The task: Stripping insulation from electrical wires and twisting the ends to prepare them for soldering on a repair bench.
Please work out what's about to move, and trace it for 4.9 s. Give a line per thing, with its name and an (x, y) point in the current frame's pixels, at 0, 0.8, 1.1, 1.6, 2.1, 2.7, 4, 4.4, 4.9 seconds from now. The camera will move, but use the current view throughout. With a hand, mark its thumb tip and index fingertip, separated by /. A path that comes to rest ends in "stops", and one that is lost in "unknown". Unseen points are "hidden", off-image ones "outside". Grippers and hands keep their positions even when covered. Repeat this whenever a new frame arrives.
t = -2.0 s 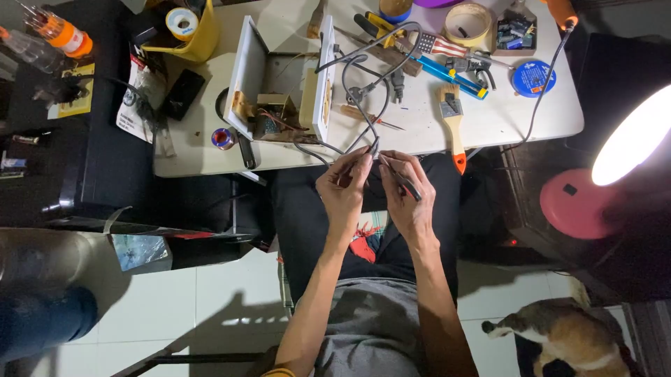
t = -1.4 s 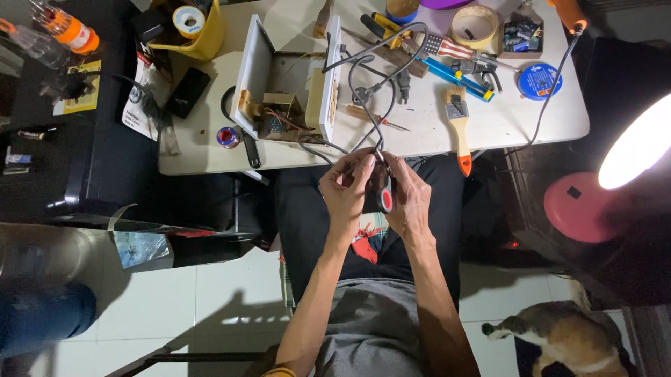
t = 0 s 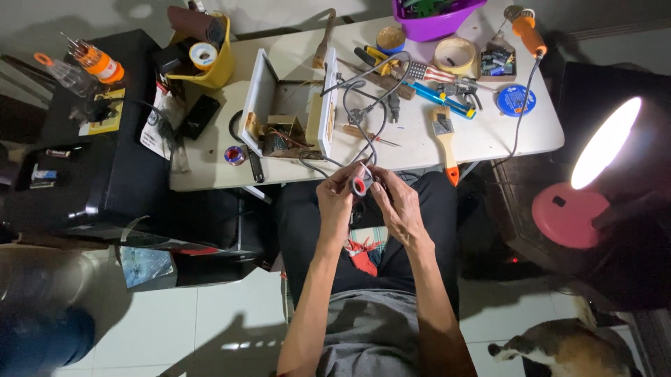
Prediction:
red and black scissors: (362, 183) (357, 177) (357, 178) (358, 178) (356, 175) (395, 153) (399, 152) (398, 174) (386, 193)
left hand: (365, 167)/(368, 163) (359, 174)/(361, 164) (362, 174)/(362, 169) (358, 182)/(360, 173) (358, 178)/(359, 173) (361, 174)/(361, 168) (368, 178)/(367, 174) (368, 176)/(365, 169) (361, 173)/(363, 170)
right hand: (374, 183)/(367, 163) (373, 183)/(367, 171) (372, 183)/(366, 170) (372, 183)/(368, 168) (368, 181)/(364, 166) (377, 162)/(373, 162) (375, 161)/(369, 163) (369, 166)/(368, 165) (373, 171)/(385, 180)

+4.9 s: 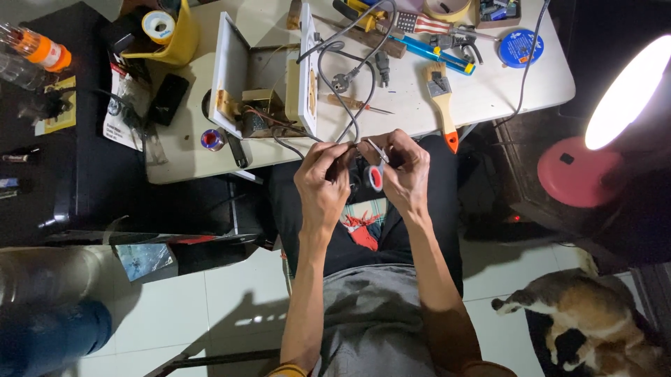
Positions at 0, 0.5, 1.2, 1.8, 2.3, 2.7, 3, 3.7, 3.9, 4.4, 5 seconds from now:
red and black scissors: (377, 169) (398, 147) (392, 141) (386, 138) (388, 136) (357, 166) (346, 167) (328, 165) (327, 165) (328, 164) (333, 164)
left hand: (349, 149)/(350, 146) (353, 153)/(359, 151) (348, 152)/(350, 152) (345, 152)/(346, 150) (344, 147)/(343, 143) (332, 141)/(333, 137) (332, 143)/(331, 138) (325, 147)/(327, 138) (325, 147)/(325, 138) (327, 147)/(327, 141) (336, 153)/(336, 147)
right hand: (362, 146)/(376, 155) (373, 151)/(376, 160) (361, 144)/(366, 159) (358, 143)/(359, 158) (357, 146)/(362, 156) (355, 171)/(349, 162) (354, 174)/(339, 157) (343, 164)/(330, 161) (342, 164)/(331, 163) (344, 163)/(331, 160) (348, 166)/(336, 154)

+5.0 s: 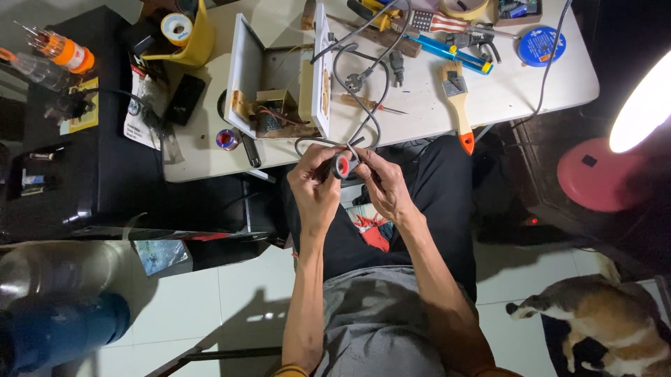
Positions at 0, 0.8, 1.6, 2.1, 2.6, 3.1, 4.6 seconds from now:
red and black scissors: (345, 164) (353, 150) (404, 129) (391, 126) (392, 125) (409, 123) (405, 137)
left hand: (348, 154)/(348, 148) (343, 150)/(345, 147) (352, 156)/(354, 155) (350, 159)/(351, 156) (352, 158)/(354, 153) (355, 153)/(358, 156) (370, 163)/(372, 153)
right hand: (360, 167)/(348, 154) (358, 158)/(345, 166) (361, 139)/(366, 154) (359, 140)/(375, 157) (363, 135)/(380, 157) (371, 130)/(389, 159) (372, 134)/(366, 147)

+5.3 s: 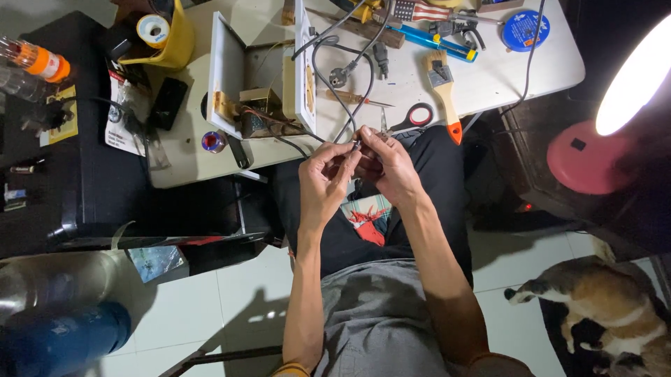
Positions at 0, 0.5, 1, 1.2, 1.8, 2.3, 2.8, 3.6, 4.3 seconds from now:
red and black scissors: (394, 130) (396, 135) (398, 139) (396, 152) (376, 167) (393, 151) (401, 135) (402, 136) (401, 127)
right hand: (363, 127)/(354, 139) (359, 133)/(366, 149) (360, 132)/(361, 145) (353, 144)/(349, 130) (358, 137)/(361, 132) (362, 132)/(359, 135) (364, 133)/(370, 149) (362, 132)/(366, 139) (365, 129)/(362, 138)

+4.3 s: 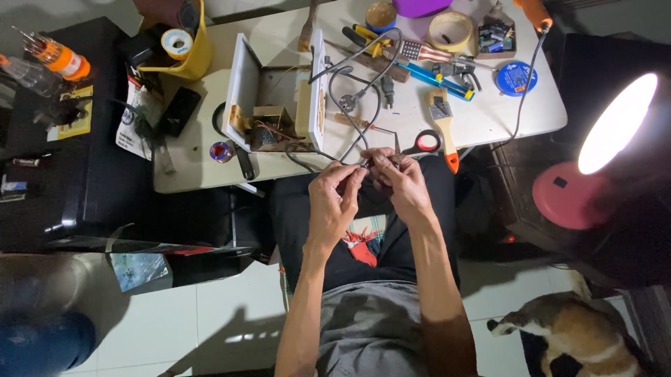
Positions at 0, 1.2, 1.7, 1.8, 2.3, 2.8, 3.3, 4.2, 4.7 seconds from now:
red and black scissors: (407, 153) (402, 146) (409, 147) (406, 146) (460, 124) (398, 120) (416, 162) (424, 170) (418, 174)
left hand: (361, 171)/(365, 170) (355, 173)/(361, 170) (358, 173)/(363, 172) (359, 173)/(362, 171) (369, 197)/(376, 201) (363, 181)/(369, 170) (368, 187)/(369, 177) stops
right hand: (373, 151)/(370, 160) (368, 148)/(366, 163) (365, 151)/(360, 157) (368, 148)/(358, 156) (434, 112)/(431, 121) (399, 126)/(408, 112) (377, 168)/(376, 163) (377, 172)/(379, 172) (376, 173)/(377, 171)

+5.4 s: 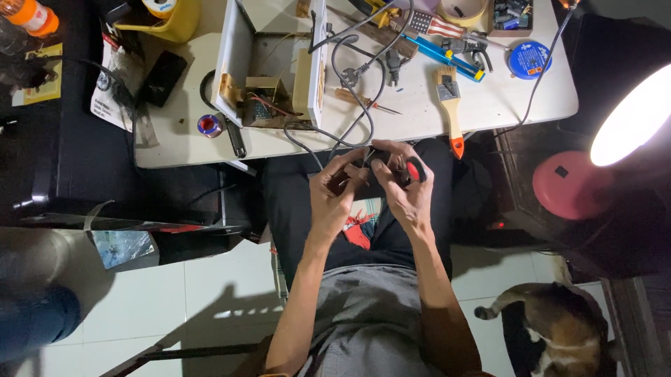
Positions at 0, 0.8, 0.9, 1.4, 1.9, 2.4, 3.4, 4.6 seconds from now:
red and black scissors: (407, 170) (407, 173) (407, 173) (401, 169) (395, 193) (399, 217) (411, 188) (418, 168)
left hand: (368, 172)/(368, 153) (370, 170)/(369, 151) (369, 172)/(368, 153) (373, 175)/(373, 157) (374, 171)/(374, 165) (372, 171)/(371, 168) stops
right hand: (372, 161)/(376, 142) (372, 165)/(378, 152) (373, 164)/(378, 156) (368, 163)/(370, 151) (373, 165)/(378, 165) (376, 181)/(379, 185) (379, 164)/(379, 152) (378, 165)/(376, 166)

